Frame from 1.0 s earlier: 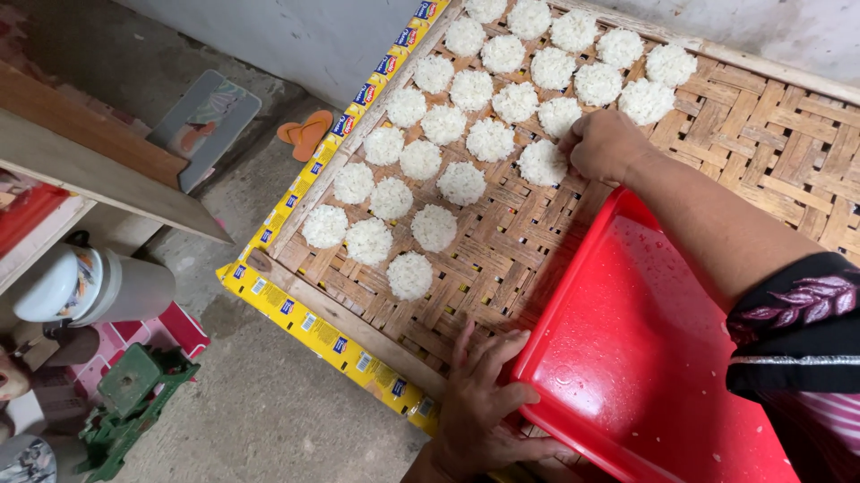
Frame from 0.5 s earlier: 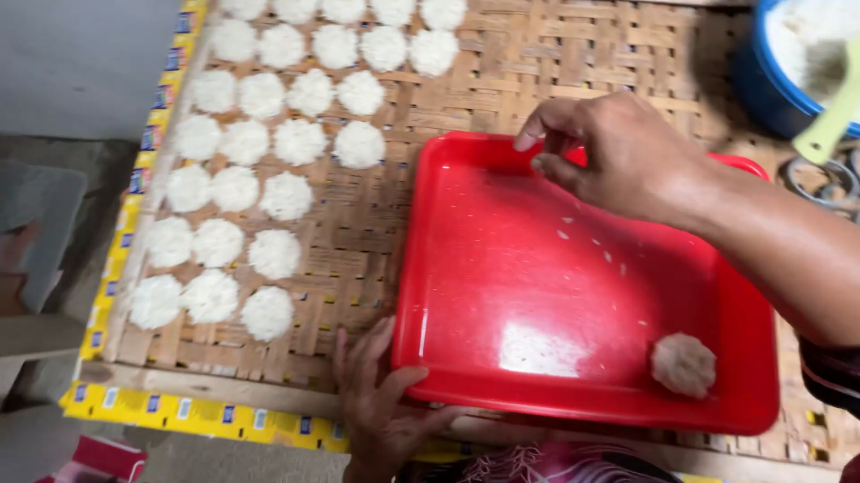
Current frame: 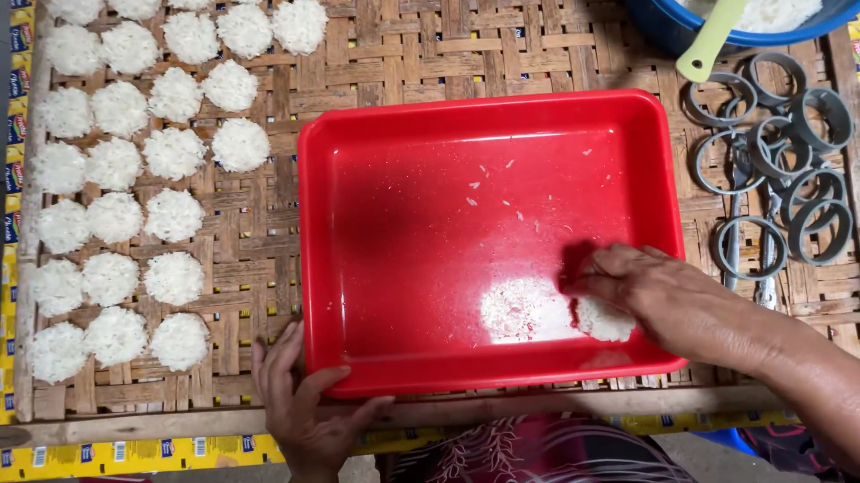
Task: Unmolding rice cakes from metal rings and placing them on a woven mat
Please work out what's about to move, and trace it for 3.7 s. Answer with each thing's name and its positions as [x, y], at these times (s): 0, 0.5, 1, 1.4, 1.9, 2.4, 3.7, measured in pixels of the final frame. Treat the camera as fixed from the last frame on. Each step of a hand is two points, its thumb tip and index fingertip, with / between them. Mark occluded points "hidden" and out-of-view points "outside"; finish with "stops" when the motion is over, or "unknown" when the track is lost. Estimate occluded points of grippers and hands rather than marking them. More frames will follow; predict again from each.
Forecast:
round white rice cake: [606, 314] [611, 315] [589, 281] [576, 296] [321, 209] [234, 189] [190, 232]
red plastic tray: [486, 244] [489, 244] [490, 243] [501, 257] [511, 280] [460, 280] [496, 230]
left hand: [394, 395]/[347, 378] [393, 395]/[350, 378] [390, 395]/[345, 377] [395, 401]/[347, 382] [398, 414]/[353, 399] [398, 424]/[355, 399] [389, 364]/[345, 346]
right hand: [611, 304]/[573, 290] [638, 340]/[584, 276] [604, 312]/[578, 256] [592, 323]/[573, 290] [357, 179]/[323, 170] [245, 172]/[229, 156] [517, 280]/[488, 262]

